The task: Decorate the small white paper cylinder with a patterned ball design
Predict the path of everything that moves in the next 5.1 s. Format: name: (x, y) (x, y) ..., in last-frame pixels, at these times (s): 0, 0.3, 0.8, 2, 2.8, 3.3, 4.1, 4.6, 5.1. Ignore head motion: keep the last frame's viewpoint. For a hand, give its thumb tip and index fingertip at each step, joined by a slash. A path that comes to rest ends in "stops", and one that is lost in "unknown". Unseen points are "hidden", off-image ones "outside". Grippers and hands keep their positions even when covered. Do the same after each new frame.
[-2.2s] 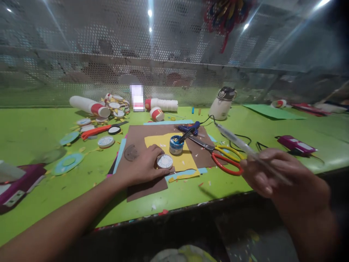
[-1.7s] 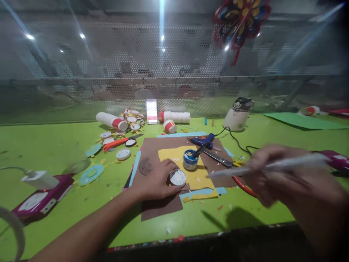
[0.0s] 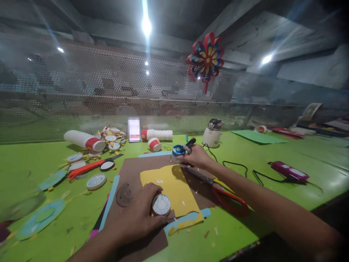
silver-white pen: hidden hidden hidden (190, 167) (198, 168) (202, 165) (226, 153) (235, 151) (194, 176)
small blue paint jar with black brush: (178, 154) (177, 145) stops
left hand: (171, 213)/(164, 195) (168, 215)/(164, 193) (169, 215)/(164, 189) (166, 215)/(164, 196) (166, 214)/(161, 195) (163, 213)/(164, 194) (163, 211)/(162, 188) (166, 207)/(165, 195) (163, 210)/(163, 185)
right hand: (178, 156)/(181, 154) (177, 144)/(179, 142) (175, 143)/(177, 142) (188, 163)/(184, 167) (191, 164)/(195, 170) (194, 163)/(195, 167) (217, 150)/(219, 151) (225, 142)/(223, 144) (181, 178)/(178, 172)

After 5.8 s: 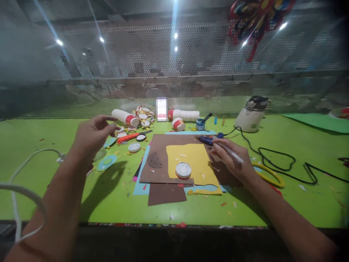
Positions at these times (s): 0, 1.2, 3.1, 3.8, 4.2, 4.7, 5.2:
silver-white pen: (228, 151) (215, 161) (216, 163) (210, 154) (210, 156) (210, 162) (212, 164)
clear plastic protractor: (155, 160) hidden hidden (177, 143) (181, 147) (183, 153) (179, 162)
right hand: (215, 147)/(212, 144) (204, 157)/(200, 155) (204, 160)/(199, 157) (194, 157)/(193, 151) (193, 157)/(193, 152) (191, 163)/(191, 157) (197, 168)/(197, 159)

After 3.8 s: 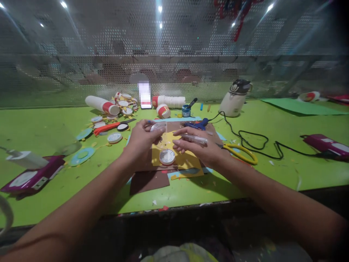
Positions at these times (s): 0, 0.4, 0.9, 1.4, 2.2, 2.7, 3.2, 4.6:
silver-white pen: (192, 138) (192, 140) (191, 146) (194, 148) (182, 151) (179, 152) (196, 144) (192, 157)
clear plastic protractor: (158, 130) (162, 133) (164, 140) (161, 149) (162, 157) (162, 156) (161, 156) (165, 156)
left hand: (166, 128)/(156, 125) (169, 131)/(160, 128) (165, 131)/(158, 131) (162, 145)/(155, 142) (162, 151)/(157, 146) (161, 151)/(157, 147) (168, 167)/(163, 140) (170, 165)/(166, 136)
right hand: (175, 142)/(175, 137) (174, 143)/(175, 138) (172, 149)/(173, 142) (180, 153)/(180, 145) (172, 166)/(170, 147) (168, 168)/(167, 148) (183, 141)/(178, 137) (181, 154)/(173, 151)

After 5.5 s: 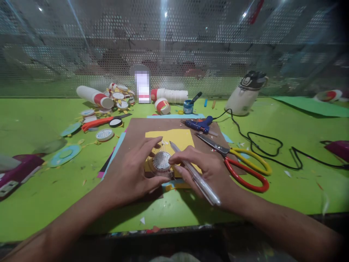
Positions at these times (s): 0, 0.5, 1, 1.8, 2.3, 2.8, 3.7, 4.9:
silver-white pen: (194, 172) (207, 169) (201, 170) (206, 166) (202, 168) (200, 174) (202, 167) (198, 174)
left hand: (167, 176)/(163, 140) (165, 177)/(161, 136) (165, 176)/(161, 135) (167, 175)/(161, 133) (165, 174)/(161, 134) (165, 175)/(159, 137) (167, 179)/(165, 139) (167, 177)/(160, 140)
right hand: (180, 168)/(170, 164) (183, 166)/(179, 161) (182, 165)/(173, 161) (183, 161)/(178, 155) (181, 163)/(176, 158) (180, 166)/(174, 162) (177, 165)/(175, 160) (179, 171)/(175, 164)

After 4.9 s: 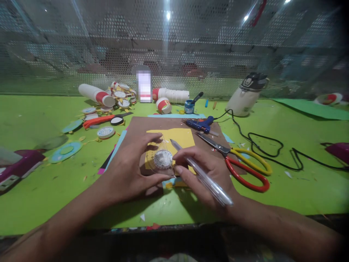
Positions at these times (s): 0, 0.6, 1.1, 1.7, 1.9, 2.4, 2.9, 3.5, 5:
silver-white pen: (200, 171) (196, 165) (196, 164) (196, 163) (196, 164) (197, 165) (197, 164) (195, 164) (198, 142)
left hand: (168, 174)/(162, 137) (168, 178)/(167, 141) (166, 178)/(167, 142) (166, 178)/(168, 142) (168, 179)/(168, 143) (168, 180)/(166, 142) (169, 181)/(168, 142) (168, 181)/(168, 144) (163, 175)/(161, 142)
right hand: (180, 168)/(176, 161) (176, 163)/(173, 155) (176, 164)/(173, 155) (176, 164)/(173, 156) (176, 164)/(174, 156) (178, 166)/(175, 160) (177, 165)/(173, 154) (176, 165)/(172, 155) (181, 140)/(180, 149)

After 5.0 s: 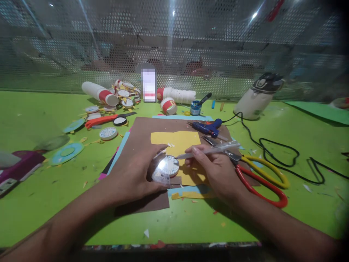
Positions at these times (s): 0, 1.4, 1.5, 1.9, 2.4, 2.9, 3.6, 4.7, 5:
silver-white pen: (208, 151) (201, 155) (200, 155) (198, 154) (199, 154) (198, 153) (197, 156) stops
left hand: (168, 184)/(167, 147) (173, 184)/(169, 153) (173, 184)/(169, 154) (171, 184)/(168, 154) (170, 185)/(168, 155) (172, 184)/(168, 159) stops
right hand: (190, 147)/(187, 156) (182, 157)/(179, 160) (183, 156)/(178, 160) (182, 157)/(177, 162) (182, 156)/(178, 162) (182, 155)/(178, 161) (181, 158)/(176, 162) stops

